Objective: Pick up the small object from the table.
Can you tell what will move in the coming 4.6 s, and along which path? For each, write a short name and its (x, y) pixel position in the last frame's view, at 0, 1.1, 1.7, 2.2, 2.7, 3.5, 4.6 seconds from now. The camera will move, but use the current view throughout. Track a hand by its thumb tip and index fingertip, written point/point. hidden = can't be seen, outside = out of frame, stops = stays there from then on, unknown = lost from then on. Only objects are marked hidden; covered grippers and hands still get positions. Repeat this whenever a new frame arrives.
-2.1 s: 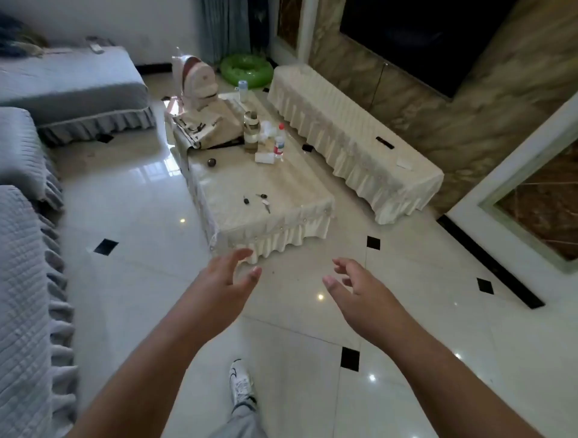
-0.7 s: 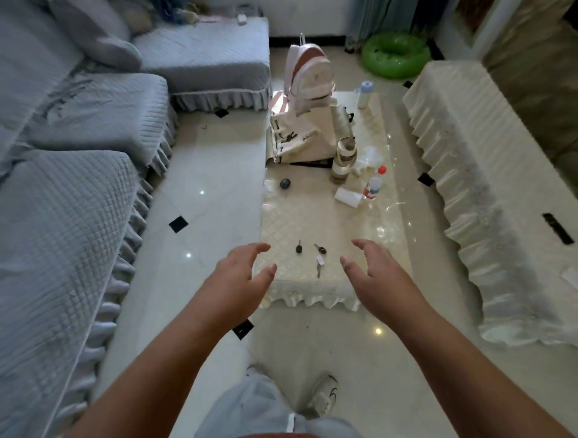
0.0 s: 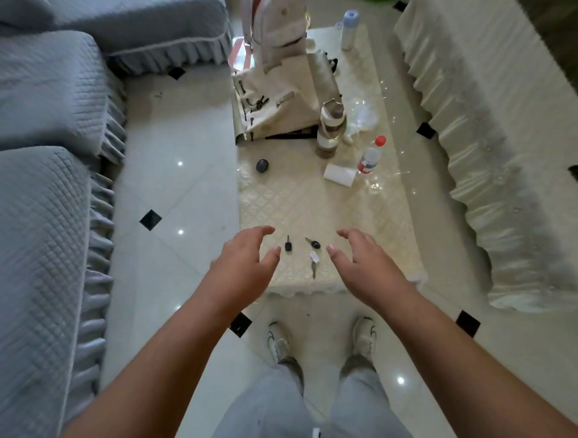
black-headed key with ring: (314, 244) (314, 244) (314, 244) (312, 243) (291, 236) (289, 229) (294, 226)
metal key with white tag: (314, 263) (314, 263) (314, 263) (314, 263) (314, 263) (313, 256) (308, 243)
left hand: (279, 244)/(274, 224) (294, 236)/(291, 229) (294, 236)/(290, 228) (296, 239)/(293, 232) (292, 235)/(291, 225) (289, 226)/(288, 226) (294, 224)/(293, 223)
right hand: (330, 245)/(338, 229) (319, 249)/(320, 242) (313, 255)/(313, 251) (312, 255)/(312, 248) (300, 239)/(294, 233) (307, 254)/(311, 247) (308, 243)/(309, 243)

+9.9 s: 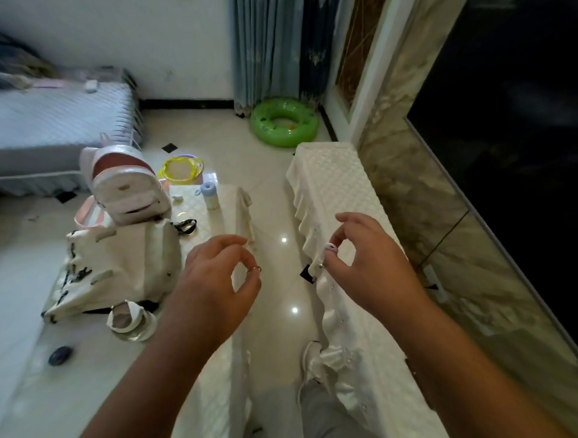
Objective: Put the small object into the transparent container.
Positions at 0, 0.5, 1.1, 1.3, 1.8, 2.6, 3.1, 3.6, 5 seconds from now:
black-headed key with ring: (258, 270) (308, 156) (304, 103) (286, 79) (261, 45) (294, 8) (336, 11) (344, 23) (347, 108)
metal key with white tag: (328, 254) (344, 172) (331, 134) (316, 116) (294, 88) (312, 53) (351, 55) (351, 72) (346, 150)
left hand: (256, 278)/(254, 273) (299, 165)/(298, 162) (295, 113)/(296, 111) (282, 93)/(282, 90) (259, 62)/(259, 59) (291, 21)/(291, 20) (334, 24)/(334, 22) (344, 37)/(344, 37) (346, 117)/(346, 117)
right hand: (323, 248)/(329, 248) (349, 153)/(354, 152) (333, 111)/(337, 112) (316, 89)/(319, 90) (292, 60)/(295, 61) (314, 28)/(317, 30) (353, 33)/(355, 33) (353, 51)/(354, 53) (349, 138)/(347, 138)

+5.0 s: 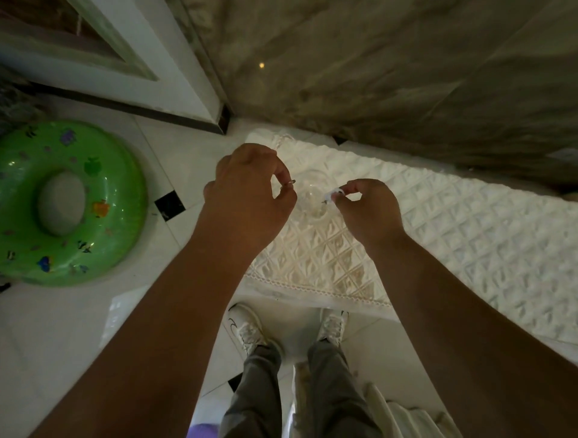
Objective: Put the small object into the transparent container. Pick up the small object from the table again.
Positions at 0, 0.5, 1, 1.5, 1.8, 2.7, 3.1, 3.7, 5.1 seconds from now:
black-headed key with ring: (292, 182) (294, 188) (303, 196) (309, 199) (305, 206) (305, 206) (305, 206) (305, 206) hidden
metal key with white tag: (332, 195) (326, 198) (315, 204) (315, 204) (315, 204) (315, 204) (315, 204) (315, 204) hidden
left hand: (292, 186)/(287, 181) (295, 192)/(291, 189) (303, 197)/(302, 193) (308, 204)/(311, 195) (310, 204)/(306, 182) unknown
right hand: (333, 189)/(336, 198) (330, 193)/(328, 192) (331, 198)/(334, 188) (334, 197)/(338, 188) (331, 201)/(340, 188) unknown

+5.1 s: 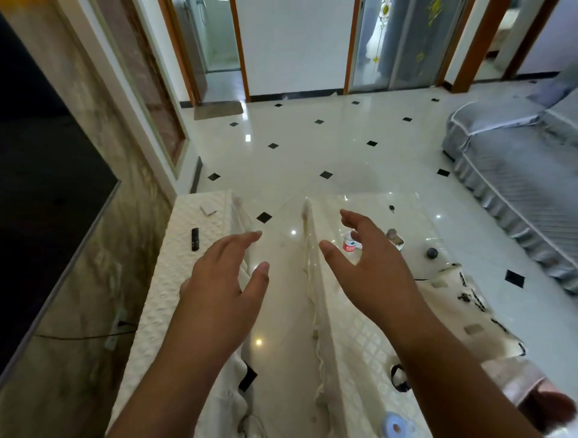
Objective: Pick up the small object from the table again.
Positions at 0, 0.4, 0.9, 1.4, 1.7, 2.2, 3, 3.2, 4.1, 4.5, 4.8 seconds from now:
left hand: (267, 261)/(260, 228) (212, 192)/(212, 168) (191, 162)/(193, 145) (220, 112)/(218, 100) (243, 91)/(240, 81) (247, 74)/(246, 65) (237, 49)/(238, 43) (243, 44)/(243, 38) (284, 27)/(287, 23) (300, 26)/(305, 22) (321, 31)/(327, 28)
right hand: (324, 242)/(343, 209) (265, 181)/(287, 156) (237, 151)/(254, 132) (250, 110)/(259, 101) (267, 88)/(275, 82) (274, 76)/(281, 71) (258, 50)/(263, 47) (262, 45)/(266, 43) (299, 31)/(305, 29) (314, 33)/(320, 32) (332, 38)/(339, 39)

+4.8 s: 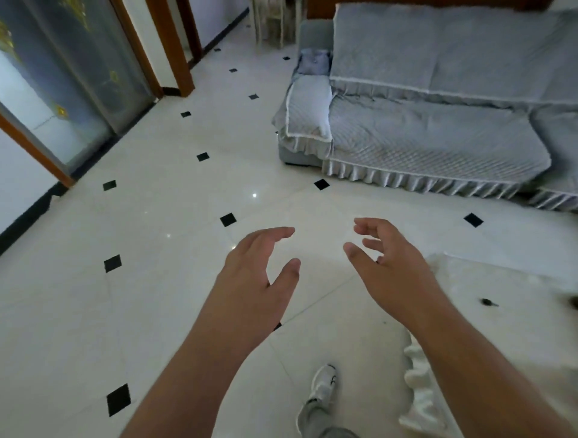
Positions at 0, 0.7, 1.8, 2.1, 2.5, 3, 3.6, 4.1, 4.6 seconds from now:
left hand: (295, 260)/(296, 227) (361, 128)/(367, 108) (484, 128)/(505, 120) (550, 137)/(575, 130) outside outside outside outside (560, 258)/(564, 264)
right hand: (348, 242)/(353, 221) (399, 136)/(408, 127) (521, 166)/(543, 171) outside outside outside outside (545, 278)/(554, 286) (491, 295)/(500, 300)

